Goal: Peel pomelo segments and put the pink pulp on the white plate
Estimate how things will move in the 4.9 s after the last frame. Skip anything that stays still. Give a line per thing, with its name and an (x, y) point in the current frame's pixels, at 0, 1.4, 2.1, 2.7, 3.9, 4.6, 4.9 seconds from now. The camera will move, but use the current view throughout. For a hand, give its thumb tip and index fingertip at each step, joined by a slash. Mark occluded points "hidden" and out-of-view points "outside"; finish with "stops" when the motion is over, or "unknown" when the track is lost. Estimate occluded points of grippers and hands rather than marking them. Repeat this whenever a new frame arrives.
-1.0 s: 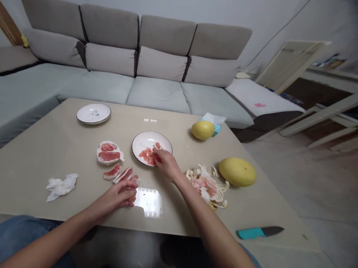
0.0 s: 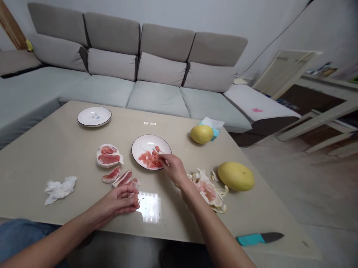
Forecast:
pomelo segment with white membrane: (135, 199) (143, 203) (144, 208) (145, 209) (142, 203) (136, 194) (135, 200)
left hand: (137, 197)/(137, 193) (143, 207)/(144, 200) (144, 209)/(144, 204) (142, 206)/(144, 202) (140, 200)/(141, 199) (133, 190)/(137, 187) (138, 198)/(143, 193)
right hand: (162, 159)/(156, 158) (145, 210)/(146, 201) (145, 215)/(142, 208) (149, 208)/(146, 203) (150, 202)/(147, 201) (162, 159)/(158, 155) (150, 204)/(147, 193)

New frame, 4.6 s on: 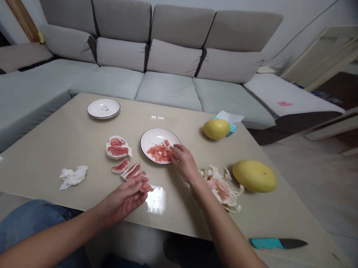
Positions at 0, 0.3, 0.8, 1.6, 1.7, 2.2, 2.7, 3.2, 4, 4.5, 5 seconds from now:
pomelo segment with white membrane: (145, 187) (144, 193) (151, 201) (152, 205) (152, 205) (152, 203) (149, 199) (144, 191) (147, 195) (152, 206) (151, 202)
left hand: (142, 183)/(146, 180) (147, 191)/(151, 187) (155, 210)/(154, 195) (155, 212)/(154, 202) (156, 213)/(155, 202) (154, 210)/(155, 200) (154, 206)/(154, 195) (149, 197)/(148, 187) (151, 197)/(152, 191) (154, 209)/(155, 205) (152, 204)/(154, 198)
right hand: (172, 153)/(168, 149) (159, 198)/(156, 187) (158, 207)/(154, 202) (158, 210)/(154, 206) (159, 210)/(155, 206) (158, 207)/(158, 206) (167, 186)/(166, 186) (176, 155)/(172, 155) (159, 203)/(153, 200) (164, 213)/(161, 218) (162, 210)/(153, 204)

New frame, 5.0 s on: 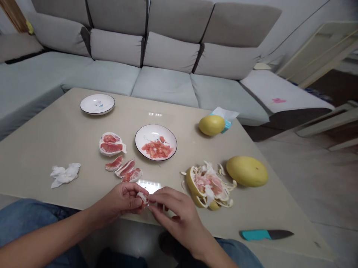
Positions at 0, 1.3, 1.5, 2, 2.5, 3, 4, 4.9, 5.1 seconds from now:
pomelo segment with white membrane: (143, 199) (144, 207) (143, 205) (142, 202) (143, 204) (143, 203) (144, 210) (142, 195) (142, 193)
left hand: (144, 201)/(146, 195) (145, 212)/(147, 206) (145, 210)/(146, 202) (145, 208)/(146, 201) (146, 210)/(147, 202) (145, 211)/(148, 201) (146, 216)/(149, 207) (141, 196)/(143, 188) (142, 195)/(141, 188)
right hand: (153, 206)/(145, 201) (158, 210)/(155, 216) (155, 213)/(147, 206) (157, 210)/(146, 204) (155, 209)/(148, 208) (158, 210)/(147, 206) (164, 199)/(158, 203) (219, 173)/(221, 175) (218, 171)/(220, 172)

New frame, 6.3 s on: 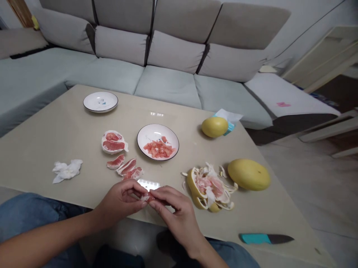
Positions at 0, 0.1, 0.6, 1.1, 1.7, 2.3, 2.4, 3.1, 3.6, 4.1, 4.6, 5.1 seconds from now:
pomelo segment with white membrane: (146, 197) (146, 197) (146, 198) (147, 198) (143, 189) (142, 191) (144, 193) (145, 197) (145, 200) (143, 206) (146, 200) (145, 199)
left hand: (147, 203)/(146, 195) (147, 203)/(146, 195) (147, 202)/(146, 195) (147, 202)/(146, 195) (144, 189)/(145, 183) (144, 188)/(146, 185) (145, 191)/(146, 187) (148, 197)/(148, 193) (148, 200)/(149, 198) (147, 205)/(148, 205) (146, 202)/(148, 201) (142, 201)/(149, 206)
right hand: (151, 201)/(147, 195) (151, 201)/(147, 195) (151, 202)/(147, 195) (155, 199)/(151, 195) (167, 151)/(164, 147) (151, 200)/(150, 182) (146, 207)/(147, 188) (155, 201)/(149, 193) (155, 199)/(150, 194) (160, 199)/(154, 196) (153, 202)/(148, 198) (152, 205)/(145, 200)

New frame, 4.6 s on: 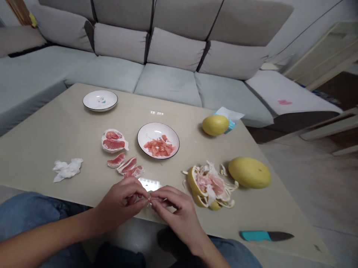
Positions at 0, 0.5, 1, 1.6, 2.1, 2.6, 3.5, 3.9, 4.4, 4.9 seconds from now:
pomelo segment with white membrane: (147, 199) (146, 198) (143, 199) (131, 190) (127, 180) (131, 186) (135, 192) (137, 194) (164, 181) hidden
left hand: (147, 201)/(148, 200) (143, 200)/(149, 205) (140, 201)/(144, 204) (144, 195)/(141, 198) (141, 183)/(138, 186) (141, 190)/(142, 193) (139, 189)/(136, 194) (141, 199)/(146, 201) (177, 182)/(176, 186) (174, 181)/(169, 190)
right hand: (153, 200)/(149, 197) (153, 203)/(145, 199) (152, 203)/(145, 200) (159, 188)/(156, 186) (167, 153)/(161, 149) (145, 192)/(141, 189) (168, 147)/(163, 147) (178, 155)/(172, 149) (189, 173)/(182, 170) (179, 178)/(172, 176)

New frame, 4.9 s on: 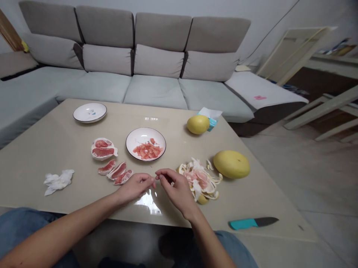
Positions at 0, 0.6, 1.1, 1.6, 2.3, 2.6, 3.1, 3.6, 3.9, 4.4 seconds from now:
pomelo segment with white membrane: hidden hidden (124, 200) (130, 195) (128, 191) (128, 193) (131, 197) (130, 198) (132, 193) (130, 194)
left hand: (157, 178)/(154, 187) (133, 189)/(131, 197) (129, 182)/(136, 197) (125, 185)/(138, 181) (128, 193)/(131, 183) (130, 196)/(130, 190) (131, 200)/(131, 195) (130, 203)/(128, 196) (128, 196)/(133, 183) (131, 199)/(128, 191)
right hand: (161, 175)/(156, 174) (135, 193)/(129, 189) (139, 189)/(134, 189) (134, 197)/(129, 193) (135, 197)/(134, 195) (136, 196)/(131, 195) (139, 198)/(136, 203) (133, 197)/(136, 203) (139, 197)/(136, 201) (136, 199)/(132, 197)

